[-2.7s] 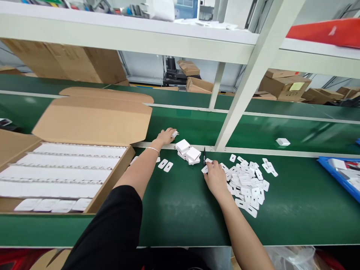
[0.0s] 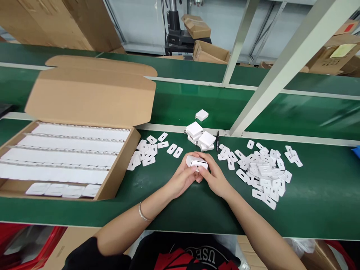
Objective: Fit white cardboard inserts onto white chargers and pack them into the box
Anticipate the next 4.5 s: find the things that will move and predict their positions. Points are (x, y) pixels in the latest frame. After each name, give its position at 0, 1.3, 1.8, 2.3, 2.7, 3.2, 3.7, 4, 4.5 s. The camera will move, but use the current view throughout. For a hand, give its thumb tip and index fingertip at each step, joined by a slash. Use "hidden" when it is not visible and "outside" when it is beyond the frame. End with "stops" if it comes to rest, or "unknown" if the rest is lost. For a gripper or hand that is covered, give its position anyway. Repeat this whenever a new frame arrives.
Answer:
white charger: (196, 162) (196, 164) (197, 167) (193, 162) (63, 141) outside hidden hidden hidden
white charger: hidden hidden hidden hidden (140, 114) (140, 114) (140, 114) (140, 114) (217, 118)
left hand: (198, 164)/(198, 157) (193, 160)/(201, 161) (194, 166)/(202, 163) (197, 161)/(199, 152) (78, 145)/(64, 136) outside/(15, 176) (3, 176)/outside (128, 124)/(133, 117) (213, 126)/(215, 117)
right hand: (198, 165)/(194, 154) (196, 165)/(195, 162) (200, 165)/(196, 161) (192, 173)/(197, 154) (203, 159)/(206, 145) (204, 155)/(205, 147) (191, 166)/(188, 159) (208, 158)/(205, 156) (223, 153)/(228, 150)

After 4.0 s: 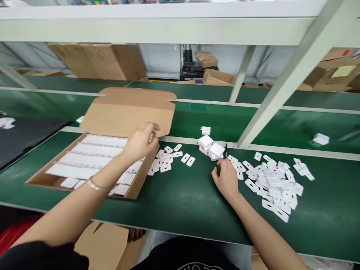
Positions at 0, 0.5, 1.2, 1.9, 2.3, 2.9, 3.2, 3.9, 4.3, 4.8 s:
white charger: (206, 130) (222, 133) (208, 153) (206, 171) (208, 167) (208, 168) (211, 168) (211, 168) (211, 167) (206, 164)
white slotted insert: hidden hidden (236, 156) (222, 163) (209, 167) (208, 172) (210, 173) (210, 174) (210, 173) (208, 169)
left hand: (155, 136)/(159, 131) (221, 139)/(223, 131) (214, 159)/(213, 144) (209, 173)/(210, 163) (207, 173)/(209, 160) (205, 170)/(211, 163) (205, 169)/(213, 163) (208, 170)/(212, 165) (206, 169)/(212, 165) (212, 171)/(209, 158)
right hand: (217, 167)/(215, 166) (231, 164)/(236, 161) (233, 157)/(239, 147) (220, 168)/(220, 157) (209, 172)/(208, 161) (210, 170)/(207, 166) (212, 170)/(212, 166) (208, 170)/(211, 168) (209, 170)/(211, 165) (207, 177)/(208, 162)

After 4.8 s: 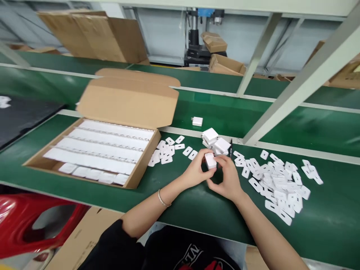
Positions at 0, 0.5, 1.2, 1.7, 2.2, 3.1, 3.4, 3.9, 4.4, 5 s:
white charger: (210, 160) (40, 145) (48, 155) (56, 162) hidden hidden hidden hidden hidden hidden
white charger: (210, 135) (210, 135) (210, 135) (210, 135) (210, 135) (202, 136) (205, 155) (212, 164) (215, 166) (215, 165)
white slotted insert: hidden hidden hidden hidden hidden (239, 157) (242, 158) (226, 167) (216, 166) (216, 168)
left hand: (216, 168)/(214, 154) (51, 140)/(32, 141) (35, 161)/(53, 151) (55, 169)/(57, 159) (89, 157)/(91, 136) (206, 143)/(205, 127) (211, 159)/(210, 146) (216, 170)/(216, 157) (216, 173)/(221, 159) (213, 165)/(220, 160)
right hand: (211, 174)/(213, 159) (234, 159)/(236, 153) (247, 150)/(254, 142) (242, 155)/(250, 150) (236, 161)/(240, 157) (239, 160)/(242, 151) (239, 155)/(242, 151) (221, 174)/(228, 162) (216, 173)/(214, 164) (219, 166)/(213, 163)

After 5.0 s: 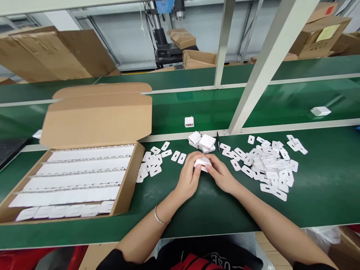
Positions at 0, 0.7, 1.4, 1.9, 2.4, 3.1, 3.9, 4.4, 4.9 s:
white charger: (202, 163) (207, 162) (207, 164) (211, 163) (209, 163) (206, 163) (200, 164) (162, 150) (113, 175)
white slotted insert: (203, 166) (207, 167) (210, 165) (214, 165) (212, 164) (207, 168) (202, 168) (172, 149) (173, 142)
white charger: (189, 121) (189, 121) (220, 119) (201, 114) (192, 135) stops
left hand: (199, 164)/(205, 157) (202, 161)/(208, 158) (204, 157)/(211, 159) (206, 157)/(212, 159) (204, 158)/(210, 158) (199, 163)/(208, 159) (203, 163)/(202, 152) (171, 156)/(160, 143) (109, 171)/(117, 162)
right hand: (205, 164)/(200, 161) (206, 161)/(208, 162) (211, 114)/(215, 106) (203, 122)/(199, 110) (196, 139)/(186, 135) (203, 164)/(206, 159) (199, 170)/(200, 160) (207, 164)/(209, 152) (205, 162)/(204, 157)

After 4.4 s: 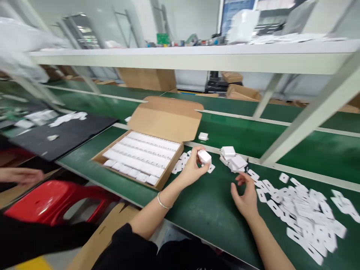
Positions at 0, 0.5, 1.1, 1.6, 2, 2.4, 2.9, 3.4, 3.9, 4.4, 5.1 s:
white charger: (204, 157) (171, 161) (209, 166) (221, 177) (224, 178) stops
white slotted insert: (206, 160) (208, 154) (209, 149) stops
white slotted insert: hidden hidden (254, 185) (248, 177) (231, 182) (227, 183) (225, 186) (226, 183) (224, 182) stops
left hand: (208, 164)/(203, 151) (172, 158)/(173, 154) (211, 162)/(207, 160) (220, 170)/(223, 171) (223, 173)/(223, 175) (227, 178)/(224, 177) (223, 179)/(227, 178) (225, 178)/(229, 181) (220, 178)/(227, 179) (221, 175)/(226, 174) (222, 177)/(227, 175)
right hand: (234, 183)/(239, 173) (232, 180)/(232, 176) (255, 184)/(258, 184) (250, 180)/(250, 177) (232, 185)/(233, 180) (228, 186)/(227, 180) (229, 182)/(226, 178) (229, 181)/(225, 185) (221, 189)/(223, 179) (236, 182)/(235, 175) (223, 187)/(230, 177)

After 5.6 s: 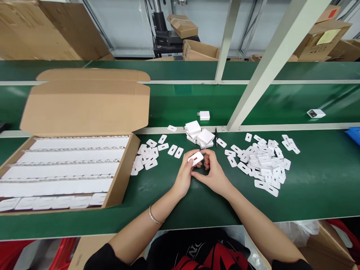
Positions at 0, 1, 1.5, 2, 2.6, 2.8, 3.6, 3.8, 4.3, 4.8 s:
white charger: (195, 159) (199, 165) (198, 166) (199, 165) (198, 160) (197, 159) outside outside outside outside
white slotted insert: (196, 158) (199, 167) (199, 169) (199, 167) (197, 167) (198, 166) hidden hidden hidden hidden
left hand: (191, 157)/(198, 152) (196, 166)/(204, 160) (193, 164)/(204, 161) (193, 165)/(203, 158) (186, 159)/(200, 151) (189, 158)/(195, 147) outside outside outside outside
right hand: (193, 170)/(199, 154) (203, 161)/(201, 160) (200, 163)/(199, 161) (204, 159)/(200, 160) (201, 164)/(201, 153) (195, 169)/(197, 154) (199, 159)/(204, 144) (200, 156)/(205, 143) (200, 156)/(205, 143) (191, 159)/(192, 154)

